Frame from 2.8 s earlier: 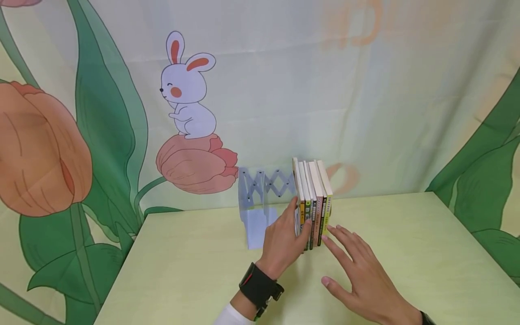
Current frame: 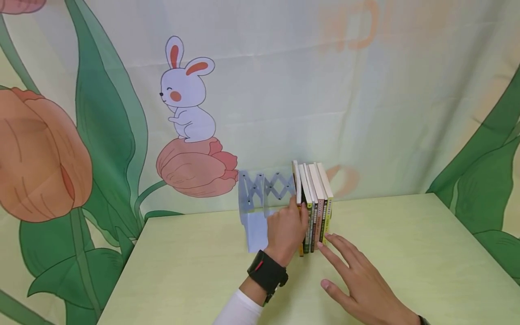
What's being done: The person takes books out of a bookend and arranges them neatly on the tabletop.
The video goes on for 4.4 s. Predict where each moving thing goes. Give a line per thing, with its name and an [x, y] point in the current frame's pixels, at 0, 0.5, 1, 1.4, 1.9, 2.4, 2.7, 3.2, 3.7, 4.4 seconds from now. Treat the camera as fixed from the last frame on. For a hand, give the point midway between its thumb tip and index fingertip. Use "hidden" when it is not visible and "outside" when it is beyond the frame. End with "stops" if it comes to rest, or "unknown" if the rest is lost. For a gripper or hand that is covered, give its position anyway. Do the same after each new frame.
blue geography book with Big Ben cover: [298, 204] [298, 203] [298, 199] [299, 195] [297, 189] [296, 185] [295, 182] [294, 179] [294, 175] [291, 170]
left hand: [289, 196] [291, 195] [290, 190] [290, 185] [290, 181] [289, 178] [288, 175] [287, 174] [286, 170] [283, 167]

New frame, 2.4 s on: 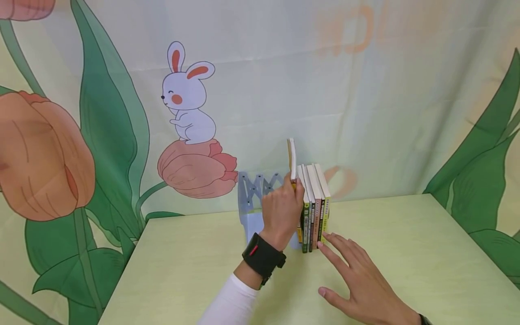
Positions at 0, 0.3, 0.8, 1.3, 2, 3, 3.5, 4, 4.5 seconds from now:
blue geography book with Big Ben cover: [294, 185] [293, 182] [292, 179] [291, 175] [289, 170] [285, 166] [273, 173] [270, 186] [267, 193]
left hand: [287, 178] [286, 176] [285, 174] [284, 170] [281, 167] [265, 166] [250, 176] [246, 189] [243, 195]
right hand: [306, 254] [306, 254] [304, 254] [304, 254] [303, 254] [305, 250] [308, 244] [310, 230] [306, 220]

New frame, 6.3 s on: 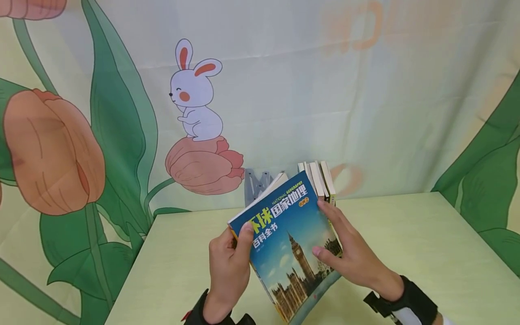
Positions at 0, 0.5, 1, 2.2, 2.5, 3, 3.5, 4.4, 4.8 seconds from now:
blue geography book with Big Ben cover: [287, 246] [287, 249] [289, 255] [293, 258] [293, 257] [293, 255] [296, 252] [300, 254] [298, 258]
left hand: [251, 215] [248, 213] [246, 212] [243, 214] [245, 214] [242, 212] [244, 224] [256, 236] [253, 237]
right hand: [305, 218] [303, 216] [302, 218] [309, 221] [311, 221] [312, 221] [316, 220] [320, 223] [318, 229]

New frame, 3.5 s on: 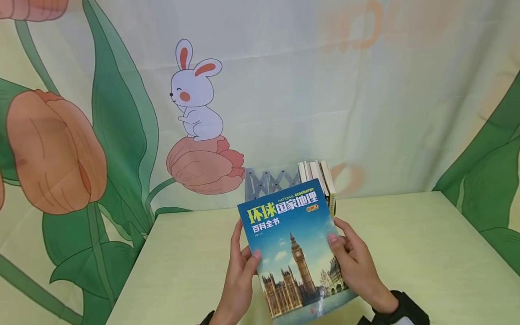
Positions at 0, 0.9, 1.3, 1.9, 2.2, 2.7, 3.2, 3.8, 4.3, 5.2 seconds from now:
blue geography book with Big Ben cover: [296, 251] [300, 253] [298, 257] [301, 267] [301, 270] [301, 276] [300, 280] [299, 288] [299, 291] [300, 296]
left hand: [244, 224] [256, 235] [254, 236] [257, 241] [257, 244] [257, 248] [257, 252] [257, 260] [259, 262] [262, 270]
right hand: [316, 219] [320, 222] [318, 229] [319, 237] [319, 239] [317, 244] [315, 248] [313, 255] [314, 258] [313, 264]

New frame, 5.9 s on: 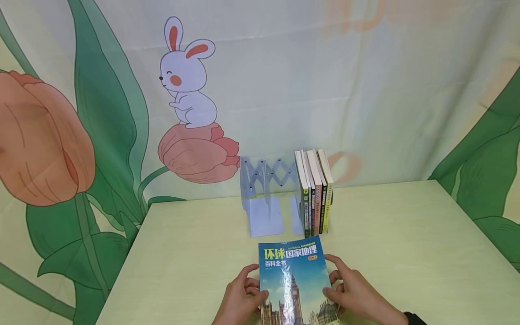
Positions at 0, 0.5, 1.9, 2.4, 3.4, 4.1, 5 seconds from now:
left hand: [259, 266] [260, 268] [258, 266] [258, 269] [257, 268] [264, 260] [280, 242]
right hand: [308, 260] [308, 262] [309, 268] [309, 268] [308, 266] [305, 256] [308, 246]

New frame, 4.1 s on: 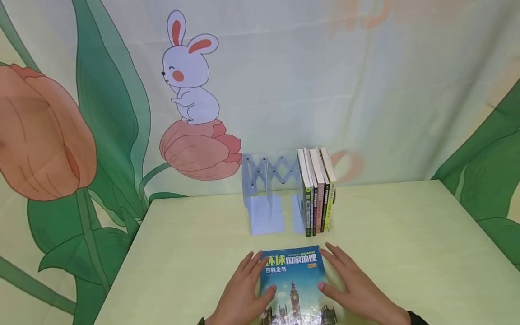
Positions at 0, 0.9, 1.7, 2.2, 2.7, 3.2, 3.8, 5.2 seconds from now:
left hand: [265, 258] [281, 240] [290, 220] [292, 206] [295, 196] [295, 190] stops
right hand: [306, 254] [309, 245] [312, 240] stops

